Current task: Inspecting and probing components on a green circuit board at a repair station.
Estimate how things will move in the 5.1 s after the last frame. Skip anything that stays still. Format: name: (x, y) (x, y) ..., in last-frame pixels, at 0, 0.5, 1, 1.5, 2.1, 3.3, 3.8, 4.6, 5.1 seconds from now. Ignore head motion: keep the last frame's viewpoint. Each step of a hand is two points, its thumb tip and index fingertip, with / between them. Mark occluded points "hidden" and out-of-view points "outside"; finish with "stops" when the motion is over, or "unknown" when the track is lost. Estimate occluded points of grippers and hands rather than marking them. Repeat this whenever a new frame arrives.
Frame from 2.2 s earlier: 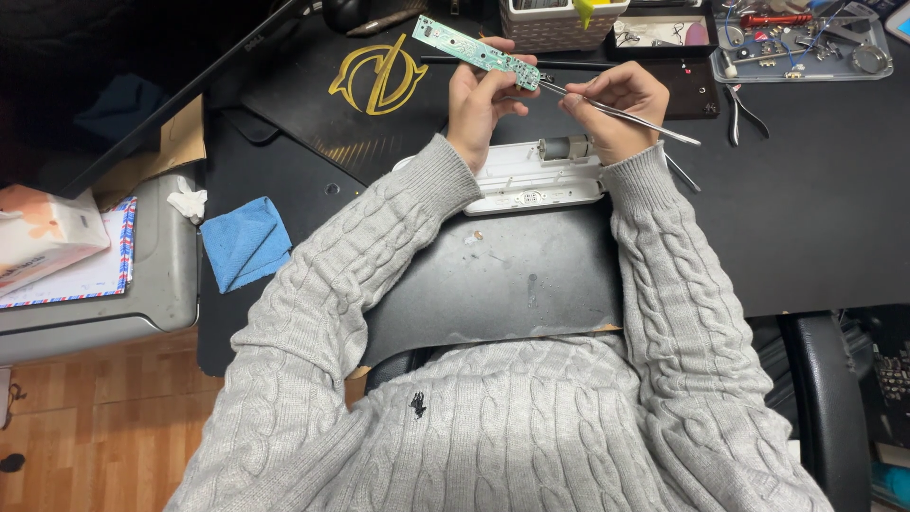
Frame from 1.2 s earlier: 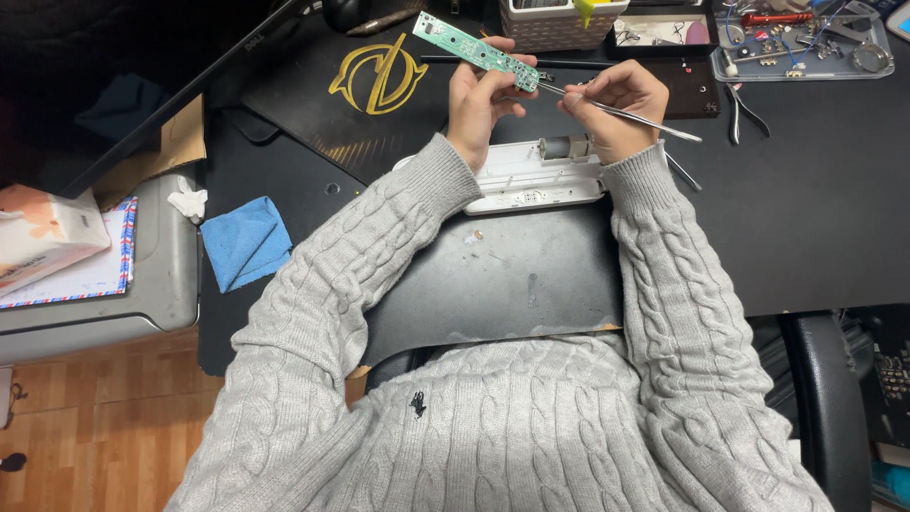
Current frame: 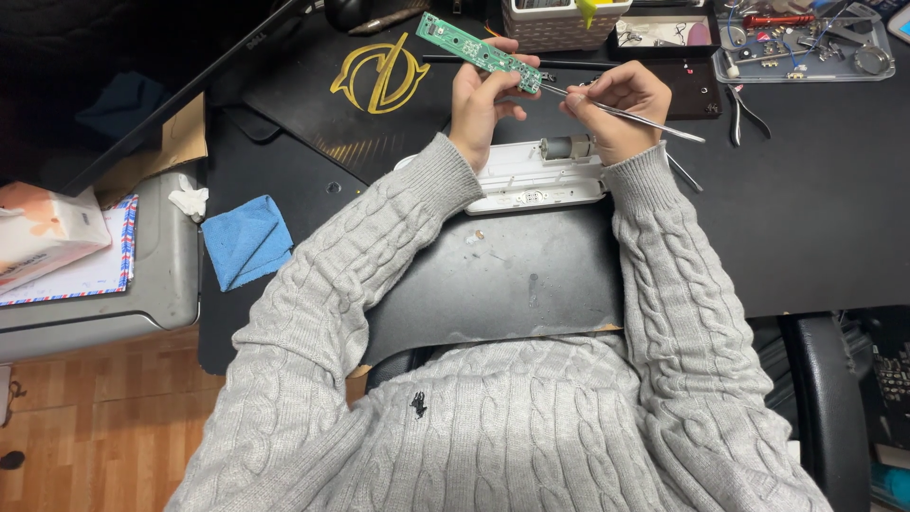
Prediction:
green circuit board: (479, 53) (480, 52) (481, 53) (482, 52) (482, 53) (483, 54) (484, 53) (483, 50) (510, 33)
left hand: (519, 74)/(517, 48) (517, 73)/(516, 48) (520, 73)/(518, 49) (520, 75)/(519, 49) (521, 74)/(520, 50) (520, 75)/(520, 50) (524, 73)/(521, 47) (526, 72)/(523, 42) (527, 55)/(536, 50)

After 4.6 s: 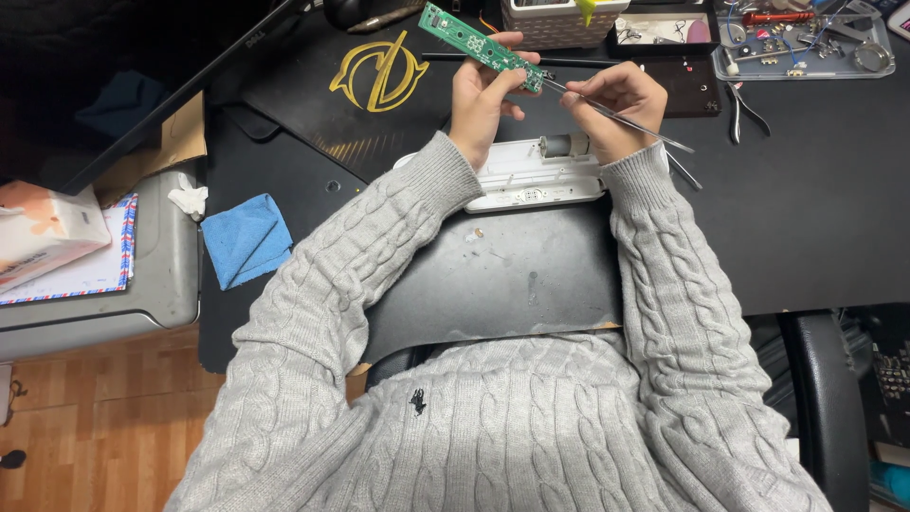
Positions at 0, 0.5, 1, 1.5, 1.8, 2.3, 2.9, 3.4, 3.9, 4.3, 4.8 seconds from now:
green circuit board: (482, 48) (509, 31) (533, 33) (539, 38) (540, 38) (539, 36) (540, 38) (540, 37) (539, 37) (539, 37) (513, 31)
left hand: (525, 70)/(522, 40) (526, 53)/(535, 48) (519, 49)/(536, 35) (522, 52)/(544, 41) (522, 52)/(544, 41) (523, 51)/(544, 43) (524, 52)/(545, 45) (521, 52)/(543, 44) (524, 52)/(543, 43) (524, 52)/(543, 42) (520, 51)/(531, 27)
right hand: (565, 93)/(585, 93) (565, 93)/(589, 91) (554, 106)/(585, 96) (558, 103)/(586, 98) (559, 101)/(587, 99) (557, 104)/(585, 95) (557, 103)/(587, 96) (560, 104)/(588, 99) (553, 109)/(585, 97) (556, 107)/(586, 100) (558, 100)/(588, 92)

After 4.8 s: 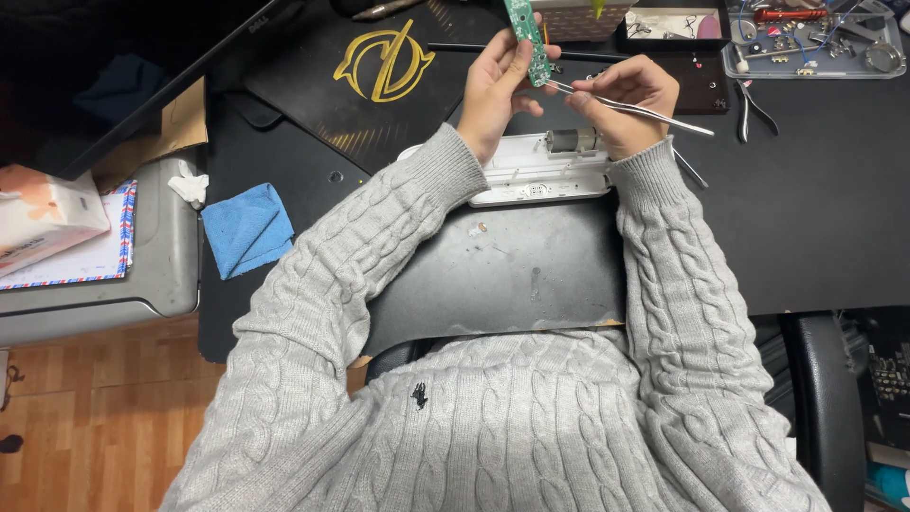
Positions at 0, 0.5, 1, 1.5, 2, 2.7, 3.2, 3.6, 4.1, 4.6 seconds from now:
green circuit board: (523, 21) (503, 27) (497, 26) (494, 25) (495, 25) (496, 26) (501, 26) (498, 27) (498, 58) (511, 81)
left hand: (531, 42)/(542, 18) (526, 45)/(526, 22) (522, 41)/(521, 23) (523, 41)/(519, 22) (524, 41)/(520, 24) (526, 42)/(521, 25) (528, 42)/(523, 21) (525, 42)/(521, 23) (548, 60)/(524, 41) (557, 75)/(527, 55)
right hand: (567, 93)/(599, 87) (579, 82)/(606, 81) (583, 78)/(610, 84) (582, 79)/(608, 82) (577, 85)/(605, 84) (581, 80)/(604, 90) (581, 81)/(606, 84) (582, 81)/(606, 87) (589, 74)/(613, 80) (588, 72)/(613, 79)

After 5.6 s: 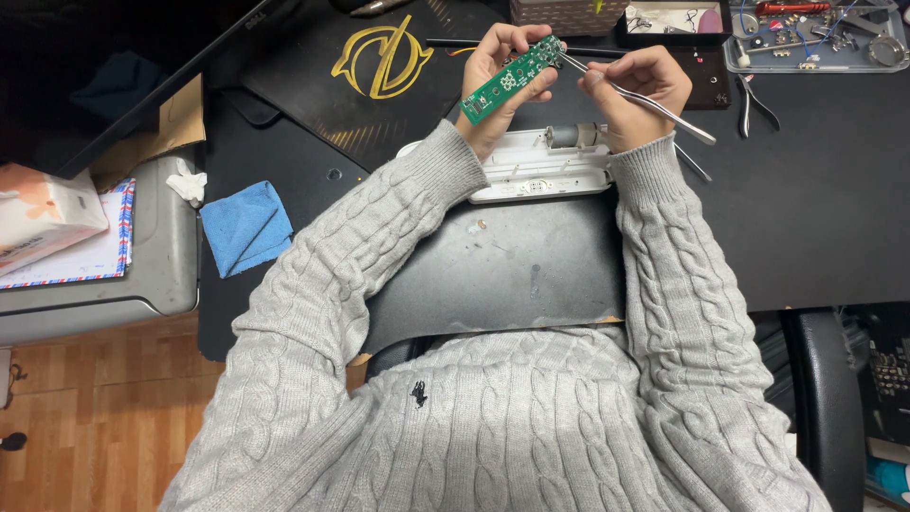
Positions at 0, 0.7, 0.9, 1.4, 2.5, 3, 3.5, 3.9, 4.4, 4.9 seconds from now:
green circuit board: (512, 80) (516, 83) (515, 82) (509, 22) (546, 32) (554, 35) stops
left hand: (557, 74)/(524, 53) (559, 79)/(526, 58) (558, 78)/(525, 56) (536, 43)/(531, 18) (529, 37)/(559, 47) (538, 43)/(565, 52) (537, 42)/(563, 57) (538, 42)/(553, 73) (537, 43)/(556, 45) (536, 43)/(553, 43)
right hand: (589, 69)/(613, 75) (589, 67)/(613, 75) (589, 68)/(614, 77) (596, 65)/(619, 71) (570, 92)/(596, 91) stops

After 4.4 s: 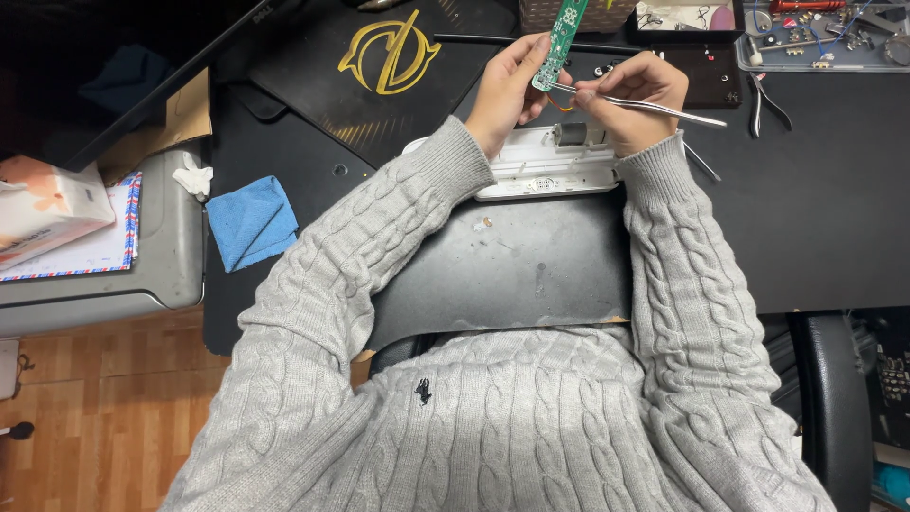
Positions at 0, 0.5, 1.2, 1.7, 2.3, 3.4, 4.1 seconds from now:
metal tweezers: (640, 104) (639, 104) (639, 104) (641, 103) (655, 123) (618, 454) (527, 461)
right hand: (573, 91)/(606, 89) (573, 91)/(606, 88) (576, 88)/(606, 87) (577, 87)/(606, 89) (632, 76)/(623, 71) (615, 506)/(708, 484) (525, 505)/(589, 483)

